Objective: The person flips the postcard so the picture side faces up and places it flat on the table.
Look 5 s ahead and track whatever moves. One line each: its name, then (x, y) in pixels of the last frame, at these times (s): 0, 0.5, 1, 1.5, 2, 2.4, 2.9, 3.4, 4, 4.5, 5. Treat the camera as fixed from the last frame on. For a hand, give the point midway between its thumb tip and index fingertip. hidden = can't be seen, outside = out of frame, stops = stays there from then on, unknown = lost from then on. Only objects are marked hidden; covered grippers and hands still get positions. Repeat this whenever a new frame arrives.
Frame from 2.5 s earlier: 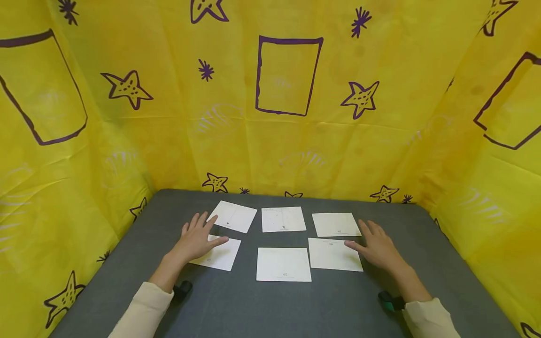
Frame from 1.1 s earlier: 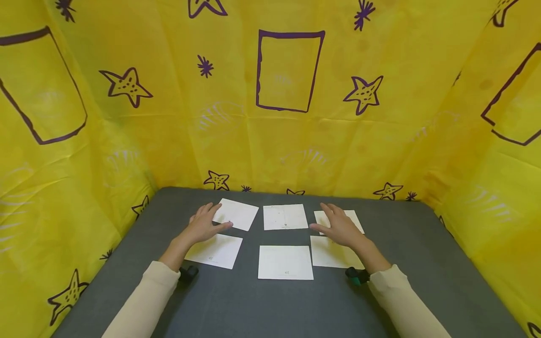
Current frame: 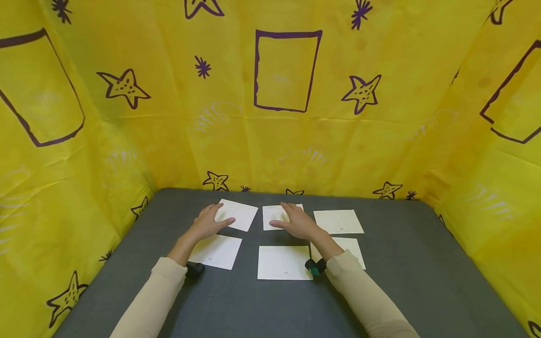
left hand: (223, 212) (220, 210) (220, 212) (218, 213) (217, 214) (212, 215) (206, 215) (205, 215) (205, 208) (206, 204) (207, 202)
right hand: (273, 214) (258, 213) (245, 216) (239, 220) (239, 221) (244, 221) (251, 219) (249, 217) (252, 212) (254, 208) (253, 206)

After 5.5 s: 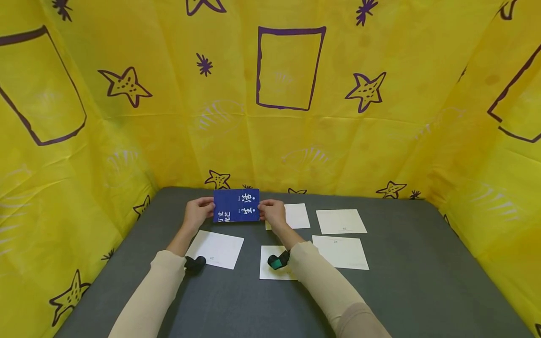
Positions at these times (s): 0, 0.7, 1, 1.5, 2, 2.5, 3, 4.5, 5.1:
left hand: (209, 203) (208, 208) (208, 209) (208, 212) (213, 205) (231, 203) (248, 206) (268, 216) (262, 215)
right hand: (255, 206) (252, 215) (251, 216) (249, 218) (261, 206) (279, 197) (293, 203) (300, 214) (303, 216)

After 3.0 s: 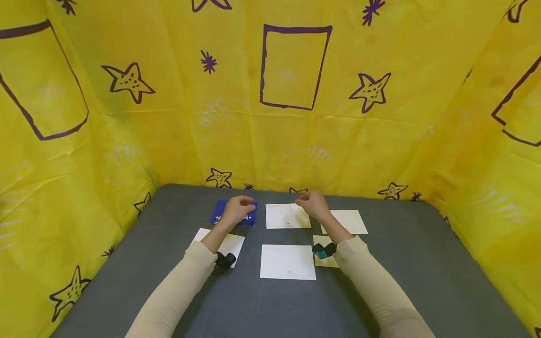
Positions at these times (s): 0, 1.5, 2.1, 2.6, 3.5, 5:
left hand: (250, 205) (270, 215) (263, 215) (263, 217) (264, 214) (262, 207)
right hand: (295, 202) (301, 214) (304, 215) (308, 218) (309, 217) (309, 210)

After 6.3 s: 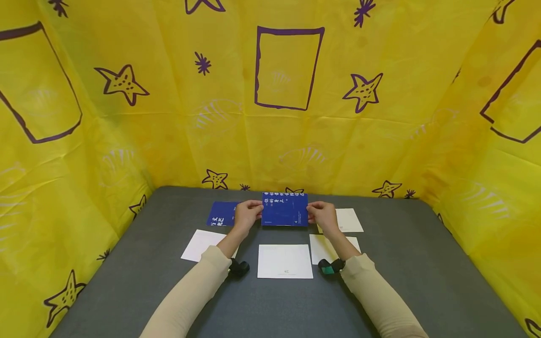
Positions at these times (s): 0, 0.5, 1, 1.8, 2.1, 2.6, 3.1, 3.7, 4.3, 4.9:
left hand: (260, 206) (258, 207) (259, 210) (258, 216) (257, 217) (258, 217) (260, 215) (283, 212) (313, 223) (321, 226)
right hand: (305, 208) (303, 208) (302, 210) (302, 215) (301, 217) (301, 218) (302, 218) (319, 211) (345, 212) (352, 220)

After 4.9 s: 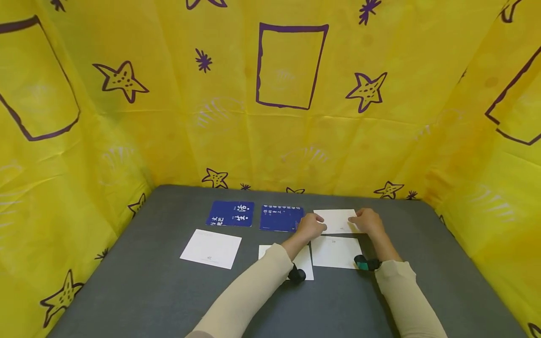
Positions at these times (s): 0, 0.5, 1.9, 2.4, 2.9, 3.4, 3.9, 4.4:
left hand: (322, 227) (322, 227) (316, 225) (315, 223) (315, 224) (318, 220) (317, 215) (317, 213)
right hand: (354, 221) (356, 222) (359, 221) (359, 222) (361, 219) (362, 215) stops

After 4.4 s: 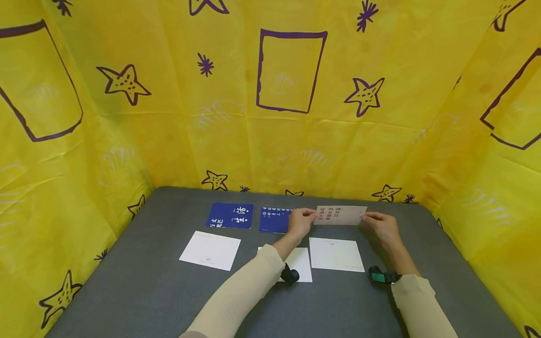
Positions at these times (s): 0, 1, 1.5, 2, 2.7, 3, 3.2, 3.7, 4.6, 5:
left hand: (316, 215) (313, 218) (312, 218) (311, 222) (310, 224) (311, 225) (311, 224) (307, 223) (264, 228) (245, 229)
right hand: (362, 217) (359, 217) (357, 216) (355, 219) (354, 223) (355, 224) (356, 226) (353, 225) (312, 228) (288, 230)

